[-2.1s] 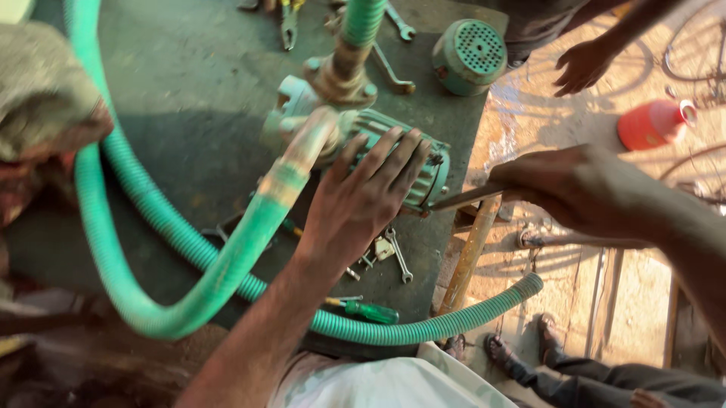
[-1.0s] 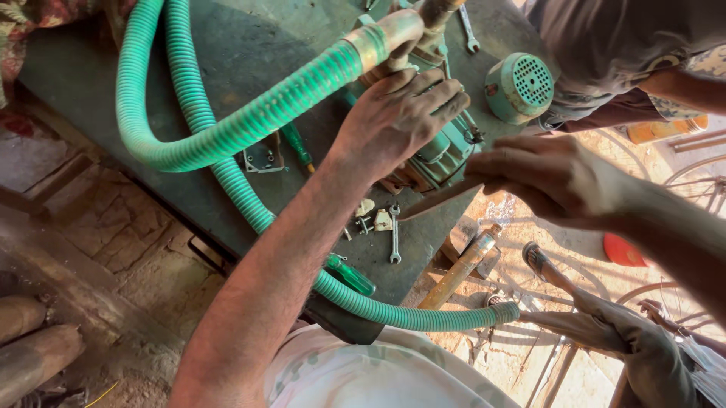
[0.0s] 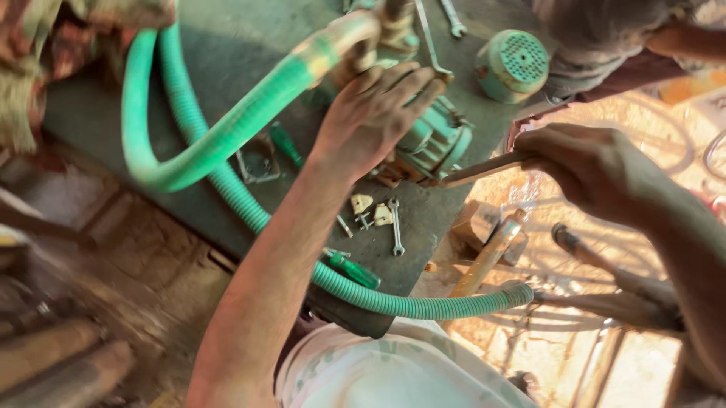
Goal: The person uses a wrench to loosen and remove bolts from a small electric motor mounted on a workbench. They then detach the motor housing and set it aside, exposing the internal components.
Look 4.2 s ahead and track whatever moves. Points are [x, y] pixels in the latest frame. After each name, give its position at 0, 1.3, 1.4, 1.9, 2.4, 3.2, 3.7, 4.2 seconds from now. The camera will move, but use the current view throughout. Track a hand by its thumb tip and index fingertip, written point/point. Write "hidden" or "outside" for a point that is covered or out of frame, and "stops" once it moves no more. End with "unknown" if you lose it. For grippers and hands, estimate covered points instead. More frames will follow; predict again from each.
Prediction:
flat metal chisel: [485, 169] [559, 309] [563, 332] [575, 309] [556, 129] [479, 124] [486, 126] [507, 100]
green pump motor with hoses: [406, 120] [398, 113] [398, 113] [403, 115] [408, 109] [386, 112] stops
left hand: [393, 105]/[441, 75] [378, 167]/[427, 87] [378, 168]/[428, 88] [402, 181]/[439, 90] [418, 198]/[437, 95] [435, 176]/[442, 128] [434, 166]/[445, 131] [427, 160]/[443, 129]
right hand: [531, 166]/[521, 148] [555, 334]/[545, 324] [556, 357]/[547, 350] [577, 333]/[561, 325] [565, 155]/[547, 152] [493, 125]/[486, 122] [515, 125]/[501, 124] [543, 109]/[532, 103]

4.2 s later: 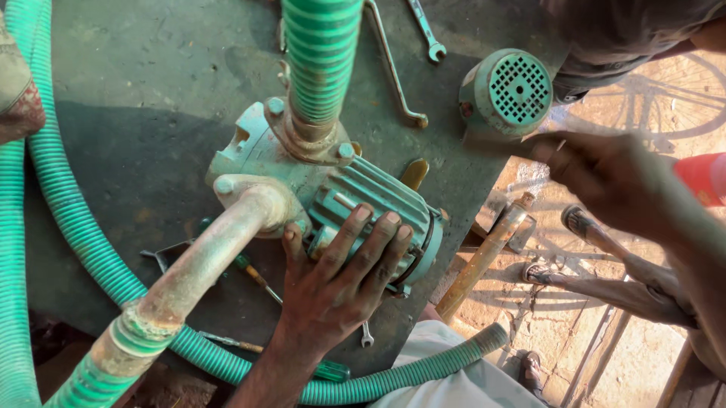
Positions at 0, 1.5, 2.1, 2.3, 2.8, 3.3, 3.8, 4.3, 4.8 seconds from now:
flat metal chisel: [499, 144] [419, 295] [382, 352] [409, 307] [456, 305] [499, 134] [491, 136] [485, 138] [485, 187]
green pump motor with hoses: [338, 202] [357, 221] [356, 207] [361, 208] [355, 215] [345, 213] [343, 213] [346, 213] [359, 212]
left hand: [390, 260]/[407, 229] [359, 233]/[398, 192] [374, 198]/[411, 176] [375, 197]/[414, 175] [375, 241]/[408, 192] [392, 280]/[400, 214] [392, 282]/[399, 214] [393, 283]/[395, 212] [393, 288]/[391, 212]
right hand: [544, 164]/[531, 147] [454, 315]/[416, 287] [434, 353]/[397, 363] [465, 314]/[410, 309] [527, 335]/[501, 305] [542, 133]/[527, 122] [522, 135]/[512, 138] [526, 142]/[511, 141] [513, 191]/[497, 185]

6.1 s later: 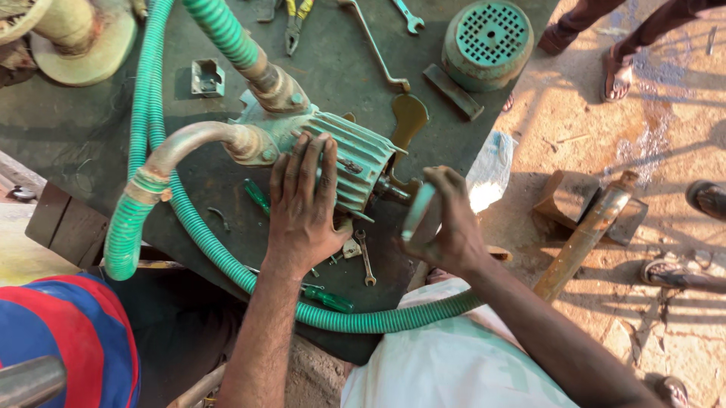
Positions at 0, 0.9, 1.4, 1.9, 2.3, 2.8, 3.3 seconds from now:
round green motor end cover: [419, 211] [496, 208] [500, 215] [517, 225] [527, 257] [512, 307] [334, 293]
left hand: [348, 216]/[328, 144] [338, 228]/[323, 143] [332, 229]/[318, 148] [336, 220]/[323, 146] [334, 218]/[324, 146] [283, 294]/[268, 268] outside
right hand: [399, 241]/[429, 171] [495, 242]/[488, 177] [546, 216]/[488, 184] [543, 222]/[502, 198] [558, 257]/[538, 241] [566, 306]/[556, 282] [353, 278]/[368, 253]

